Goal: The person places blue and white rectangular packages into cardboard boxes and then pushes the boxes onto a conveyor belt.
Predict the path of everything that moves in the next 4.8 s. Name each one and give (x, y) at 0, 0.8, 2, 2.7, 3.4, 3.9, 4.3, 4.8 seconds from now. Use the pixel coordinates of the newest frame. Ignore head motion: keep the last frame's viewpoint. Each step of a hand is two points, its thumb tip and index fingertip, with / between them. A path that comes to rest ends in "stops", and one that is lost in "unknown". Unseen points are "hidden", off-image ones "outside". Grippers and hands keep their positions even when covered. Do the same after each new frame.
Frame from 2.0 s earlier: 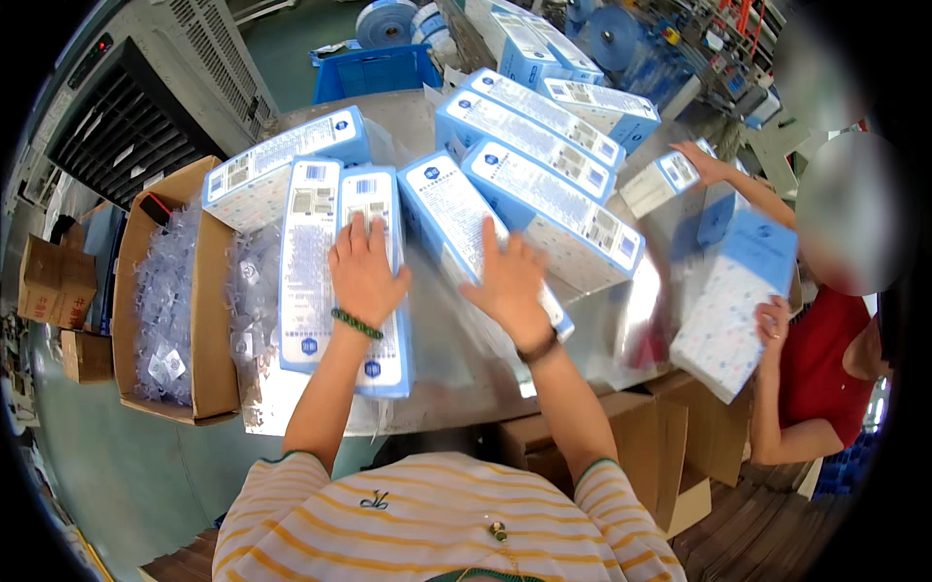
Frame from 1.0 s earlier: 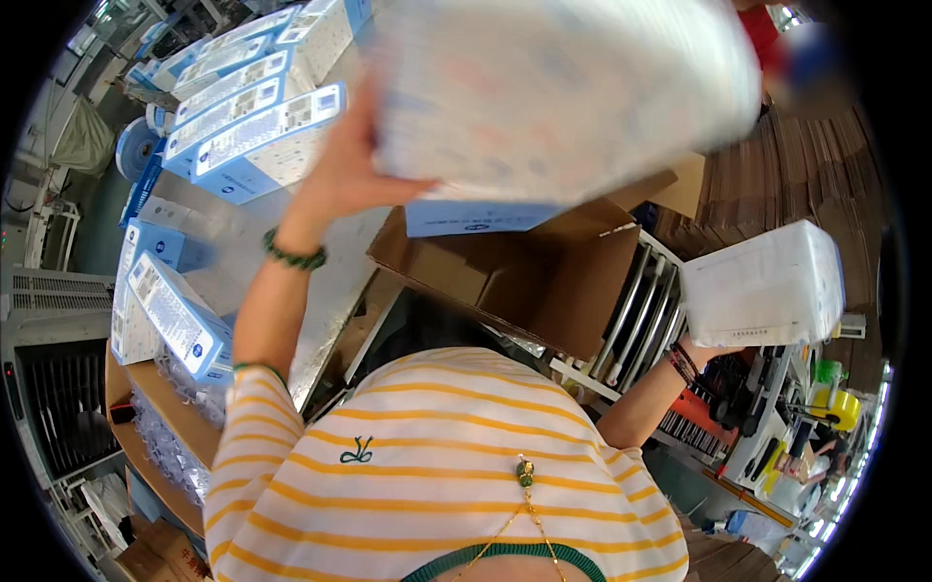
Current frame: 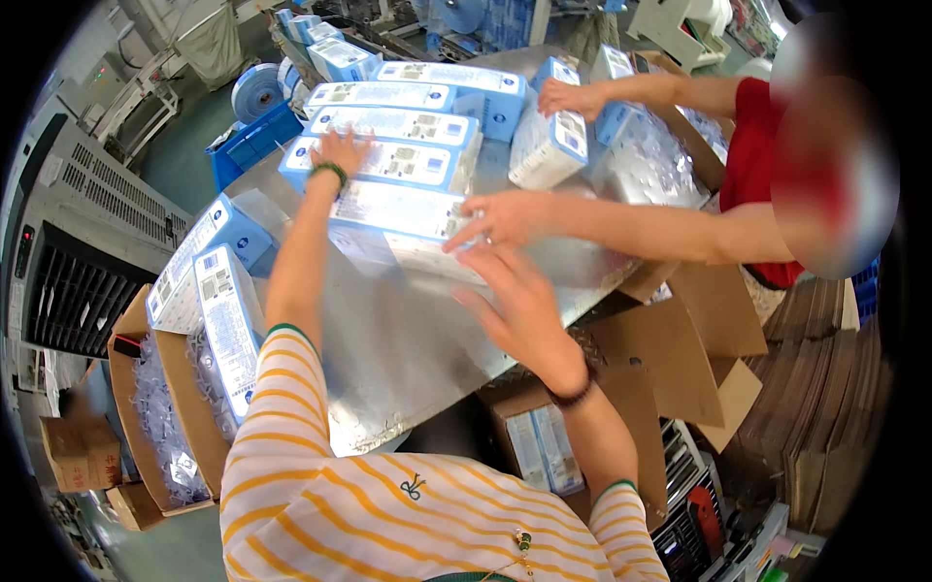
blue and white package: (400, 230) (411, 252) (635, 452) hidden hidden hidden hidden hidden
blue and white package: (379, 163) (436, 168) (544, 479) (588, 511) stops
blue and white package: (454, 92) (454, 92) (454, 92) (454, 92) (454, 92) (454, 92) (454, 92) (508, 140)
brown cardboard box: (568, 429) (568, 429) (568, 429) (594, 476) (589, 439) (560, 446) stops
small clear plastic piece: hidden hidden hidden hidden (198, 340) (553, 378) hidden hidden
left hand: (374, 145)/(348, 127) (476, 194)/(472, 139) (555, 441)/(575, 426) (577, 412)/(583, 391) (200, 334)/(200, 333) (545, 373)/(546, 367) (201, 334)/(188, 324) (448, 123)/(425, 110)
right hand: (468, 288)/(471, 271) (438, 273)/(422, 223) (616, 508)/(664, 482) (585, 469)/(588, 462) (612, 415)/(606, 407) (577, 432)/(592, 413) (595, 402)/(598, 386) (477, 184)/(477, 162)

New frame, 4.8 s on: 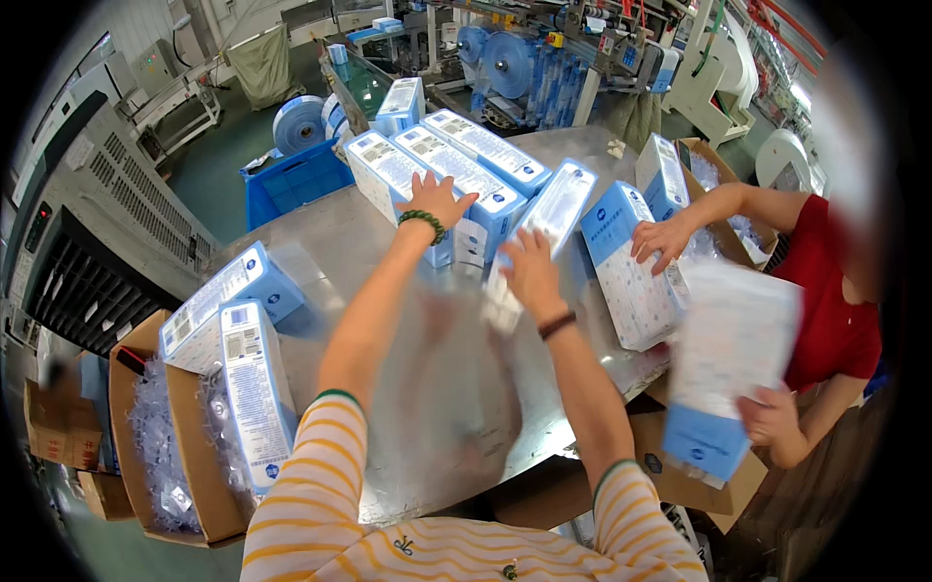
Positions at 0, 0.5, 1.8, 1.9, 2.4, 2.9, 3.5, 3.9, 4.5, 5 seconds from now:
blue and white package: (543, 233) (624, 357) (610, 521) (613, 524) (619, 530) (610, 535) (598, 526) (613, 529) hidden hidden
blue and white package: (396, 186) (426, 279) (610, 567) (610, 567) (610, 567) (610, 567) (610, 567) (610, 567) (610, 567) hidden
brown cardboard box: (546, 495) (546, 495) (546, 495) (546, 495) (595, 547) (577, 553) (589, 561) (582, 555) (588, 559) (601, 557)
left hand: (475, 202)/(451, 183) (462, 392)/(444, 338) (580, 523)/(588, 492) (598, 529)/(590, 507) (594, 561)/(585, 548) (561, 550)/(563, 529) (572, 517)/(575, 514) (586, 483)/(566, 481) (573, 530)/(595, 522) (556, 492)/(568, 471)
right hand: (501, 271)/(503, 248) (631, 405)/(694, 352) (602, 554)/(622, 545) (608, 562)/(620, 551) outside/(597, 569) (608, 532)/(622, 520) (597, 542)/(615, 518) outside outside (623, 573)/(622, 571)

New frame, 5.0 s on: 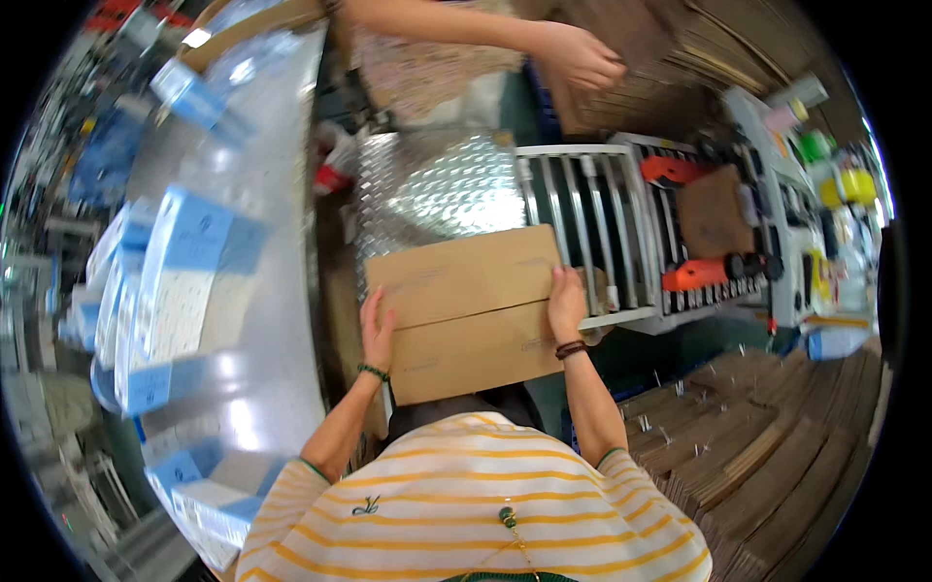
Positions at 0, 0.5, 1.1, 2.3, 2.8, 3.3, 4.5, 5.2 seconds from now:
brown cardboard box: (469, 313) (634, 213) (723, 207) (759, 256) (759, 256) hidden hidden hidden
brown cardboard box: hidden hidden hidden hidden hidden hidden (502, 306) (442, 279)
left hand: (390, 314)/(378, 291) (547, 222)/(524, 203) (663, 204)/(648, 180) (480, 304)/(476, 304) (469, 276)/(465, 281) (760, 384)/(814, 259) (505, 388)/(468, 364) (333, 266)/(325, 227)
right hand: (558, 270)/(561, 266) (612, 198)/(627, 178) (678, 223)/(687, 214) unknown

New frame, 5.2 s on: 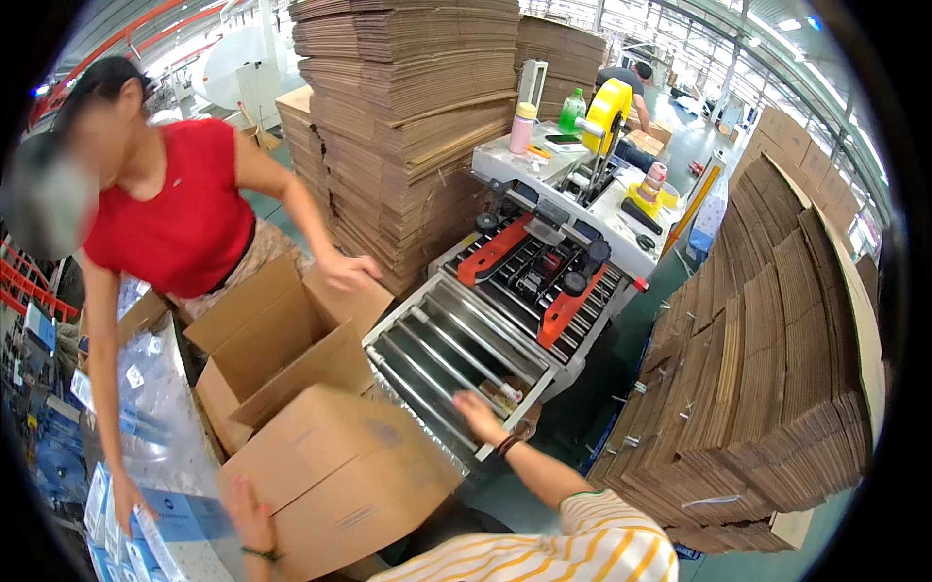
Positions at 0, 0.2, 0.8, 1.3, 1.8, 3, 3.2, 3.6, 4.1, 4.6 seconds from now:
brown cardboard box: (342, 480) (329, 474) (367, 439) (303, 541) (314, 526) (322, 515) (322, 515) (322, 515) hidden hidden
blue and white package: hidden hidden outside outside outside (244, 327) (428, 256) (360, 440) hidden hidden
blue and white package: hidden hidden hidden outside outside (131, 515) (235, 488) (408, 521) hidden hidden
left hand: (267, 507)/(245, 481) (231, 512)/(218, 493) (358, 478)/(300, 465) outside (248, 549)/(235, 538) (191, 566)/(135, 535) (262, 501)/(202, 442) (413, 504)/(404, 482) unknown
right hand: (456, 400)/(454, 398) (451, 440)/(441, 447) (406, 418)/(406, 395) (392, 421)/(376, 400) (377, 376)/(370, 343) (291, 350)/(313, 276) (457, 298)/(508, 251) (384, 452)/(335, 440) (211, 545)/(212, 545) (200, 571)/(168, 570)

